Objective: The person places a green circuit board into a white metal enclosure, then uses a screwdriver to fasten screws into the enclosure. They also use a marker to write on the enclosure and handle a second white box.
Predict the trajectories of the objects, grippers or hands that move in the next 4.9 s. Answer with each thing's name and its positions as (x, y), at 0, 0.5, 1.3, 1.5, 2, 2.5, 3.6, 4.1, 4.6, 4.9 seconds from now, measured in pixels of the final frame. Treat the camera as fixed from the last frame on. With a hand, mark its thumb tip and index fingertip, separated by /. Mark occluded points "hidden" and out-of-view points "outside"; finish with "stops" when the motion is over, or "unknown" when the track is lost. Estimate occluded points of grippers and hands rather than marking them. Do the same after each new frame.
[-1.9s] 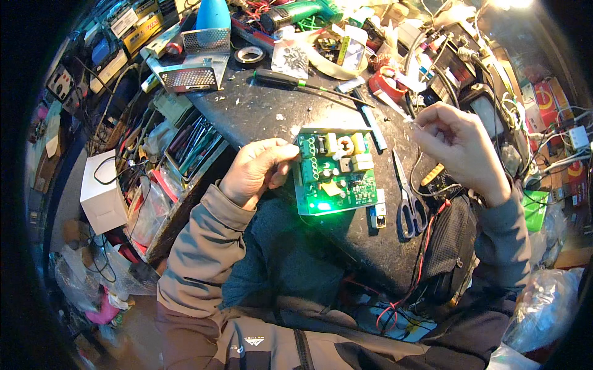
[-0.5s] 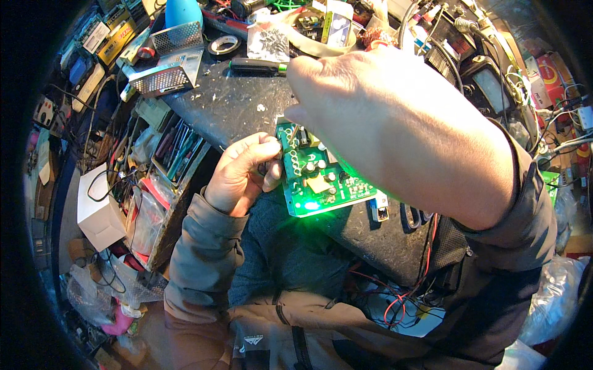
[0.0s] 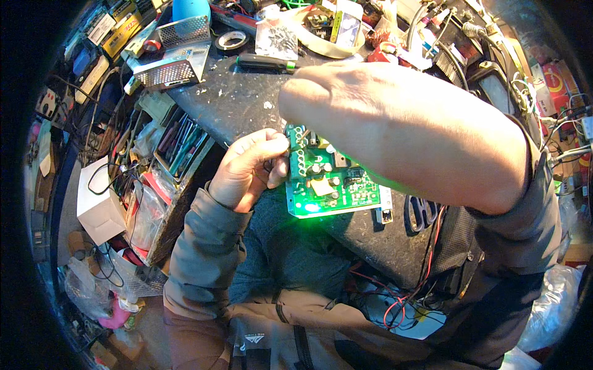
green circuit board in metal base: (332, 176) (330, 174) (332, 166) (332, 167) (332, 169) (332, 168) (335, 162) (335, 162) (336, 162) (299, 185)
small thin screwdriver: hidden hidden (293, 112) (291, 114) (294, 118) (292, 119) (402, 154) (397, 200) stops
left hand: (274, 137)/(281, 143) (279, 139)/(286, 149) (279, 140)/(286, 148) (279, 139)/(284, 148) (279, 138)/(286, 147) (278, 138)/(285, 145) (157, 253)/(166, 258) (130, 297)/(135, 296) (129, 304)/(135, 306) (125, 344)/(132, 342)
right hand: (324, 125)/(300, 100) (322, 133)/(300, 109) (336, 114)/(310, 94) (316, 110)/(303, 101) (319, 114)/(307, 94) (307, 108)/(295, 90) (409, 123)/(412, 116) (400, 192)/(406, 116) (368, 195)/(365, 89) (370, 191)/(350, 78)

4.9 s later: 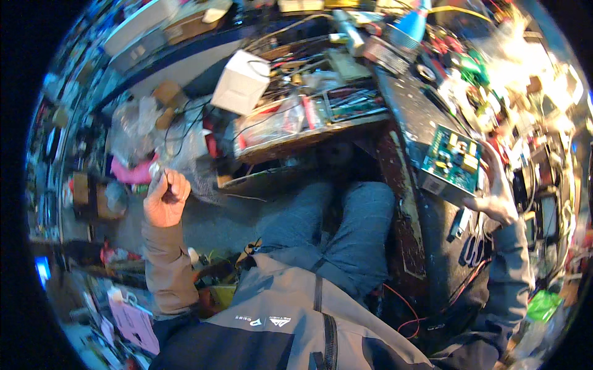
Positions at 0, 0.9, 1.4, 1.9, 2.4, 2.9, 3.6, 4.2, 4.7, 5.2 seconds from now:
green circuit board in metal base: (451, 163) (455, 148) (464, 152) (483, 156) (483, 156) (483, 156) (483, 156) (469, 169) (468, 174) (467, 175)
perforated metal enclosure cover: (389, 51) (389, 51) (391, 53) (404, 36) (502, 133) (501, 136) (472, 149) (458, 153) (452, 152) (452, 151)
left hand: (164, 175)/(170, 181) (314, 173)/(296, 124) (386, 40)/(375, 56) (384, 34)/(378, 34) (463, 127)/(500, 87) (455, 152)/(473, 90) (428, 144)/(461, 111) (413, 150)/(449, 116) (409, 150)/(449, 118) (406, 153)/(447, 118)
right hand: (467, 200)/(483, 139) (459, 180)/(484, 140) (449, 195)/(480, 153) (499, 177)/(511, 147) (525, 162)/(509, 146) (510, 186)/(511, 148) (474, 197)/(489, 155) (452, 200)/(480, 161) (445, 203)/(479, 158) (443, 199)/(475, 163)

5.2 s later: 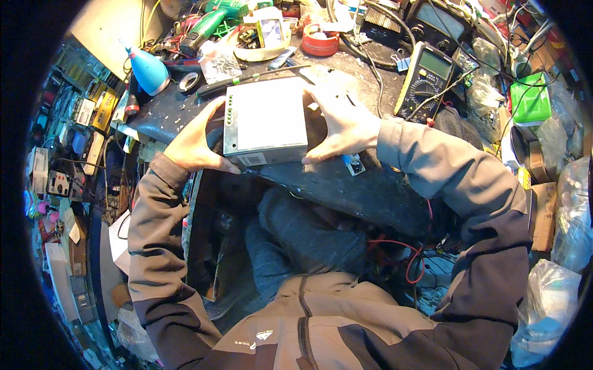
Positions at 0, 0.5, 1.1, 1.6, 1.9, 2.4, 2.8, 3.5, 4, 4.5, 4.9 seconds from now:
green circuit board in metal base: (266, 155) (264, 158) (265, 157) (271, 150) (271, 146) (265, 153) (264, 112) (248, 130) (253, 133) stops
perforated metal enclosure cover: (266, 115) (271, 115) (279, 111) (284, 108) (285, 117) (285, 126) (260, 125) (257, 154) (250, 157) (257, 147) (261, 144)
left hand: (235, 174)/(233, 95) (238, 172)/(237, 98) (244, 172)/(239, 93) (245, 121)/(244, 123) (248, 130)/(255, 126) (247, 150)/(249, 120) (249, 150)/(230, 108) (288, 177)/(212, 133) (276, 176)/(217, 131) (277, 187)/(208, 134) (281, 179)/(222, 134)
right hand: (309, 158)/(299, 89) (315, 153)/(299, 75) (315, 156)/(302, 88) (294, 109)/(293, 101) (294, 122)/(293, 113) (297, 121)/(288, 98) (307, 124)/(290, 65) (304, 150)/(235, 89) (295, 138)/(235, 102) (295, 142)/(229, 102) (293, 147)/(216, 118)

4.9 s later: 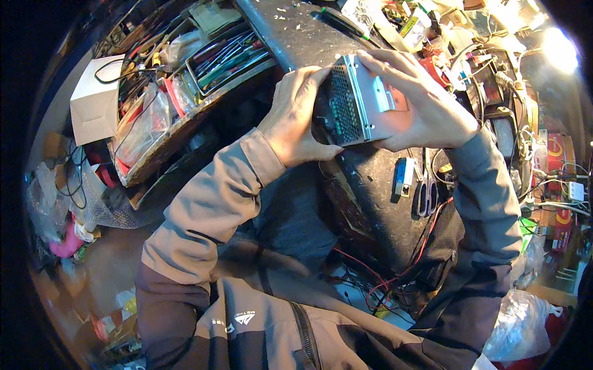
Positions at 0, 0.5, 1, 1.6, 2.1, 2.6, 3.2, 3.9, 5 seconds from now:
perforated metal enclosure cover: (341, 104) (342, 105) (345, 122) (348, 128) stops
black and green screwdriver: (363, 36) (363, 36) (363, 36) (363, 36) (375, 35) (476, 22) (548, 62) (544, 74) (497, 41)
small metal screw: hidden hidden hidden hidden hidden outside (358, 57) (387, 93) (377, 82)
left hand: (336, 149)/(333, 66) (361, 149)/(338, 63) (376, 151)/(334, 70) (283, 13)/(281, 2) (291, 11)/(282, 10) outside (337, 52)/(349, 56) (362, 75)/(379, 90) (343, 115)/(343, 59)
right hand: (385, 137)/(361, 52) (383, 145)/(359, 55) (386, 135)/(356, 58) (397, 66)/(398, 58) (397, 57)/(402, 54) (456, 48)/(455, 45) (502, 54)/(483, 40) (490, 69)/(475, 54) (440, 53)/(429, 44)

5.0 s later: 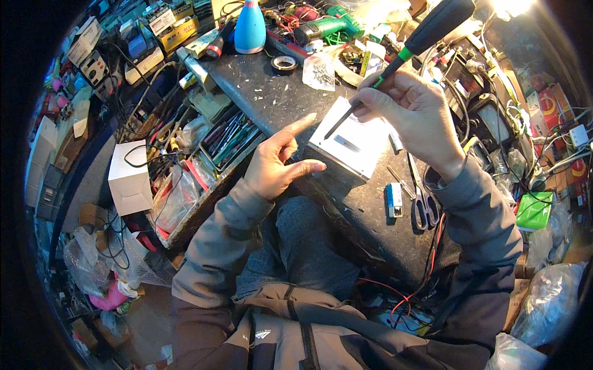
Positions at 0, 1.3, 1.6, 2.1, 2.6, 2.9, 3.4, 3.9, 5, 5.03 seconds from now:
black and green screwdriver: (404, 55) (355, 57) (358, 58) (364, 60) (354, 58) (347, 65) (351, 70) (350, 63) (357, 64) (358, 66)
small metal screw: (324, 139) (316, 143) (314, 144) (312, 144) (309, 144) (297, 149) (308, 149) (316, 148) stops
left hand: (321, 167)/(310, 122) (320, 156)/(325, 131) (320, 156)/(326, 131) (321, 157)/(325, 131) (323, 154)/(327, 130) (324, 152)/(328, 128) (346, 117)/(338, 111) (342, 109)/(337, 106) (268, 201)/(281, 188) (268, 207)/(280, 192)
right hand: (362, 95)/(356, 89) (331, 94)/(329, 85) (333, 95)/(330, 81) (341, 91)/(343, 66) (358, 14)/outside (336, 5)/outside (355, 5)/(366, 1) (348, 87)/(331, 51) (331, 80)/(331, 58) (331, 81)/(330, 60)

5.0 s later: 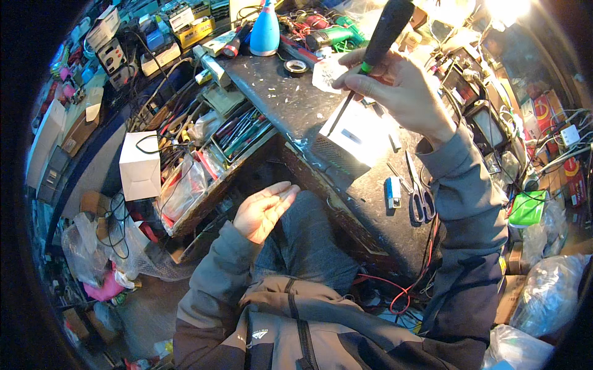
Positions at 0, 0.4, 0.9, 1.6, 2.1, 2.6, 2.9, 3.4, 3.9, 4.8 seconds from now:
perforated metal enclosure cover: (338, 159) (338, 159) (338, 159) (338, 159) (338, 159) (355, 172) stops
black and green screwdriver: (365, 68) (368, 66) (435, 152) (427, 181) (457, 149) (438, 111) (430, 108) (423, 100) (427, 104) (429, 114)
small metal screw: hidden hidden (305, 190) (303, 192) (331, 164) (364, 160) stops
left hand: (276, 197)/(287, 185) (282, 206)/(297, 204) (286, 179)/(309, 159) (284, 176)/(305, 156) (268, 171)/(316, 156) (352, 165)/(357, 153) (352, 166)/(359, 157) stops
right hand: (343, 79)/(342, 63) (346, 89)/(345, 79) (388, 170)/(389, 158) (380, 197)/(385, 181) (413, 157)/(417, 143) (409, 131)/(410, 122) (404, 129)/(401, 117) (390, 128)/(392, 122) (398, 123)/(392, 110) (399, 129)/(399, 106)

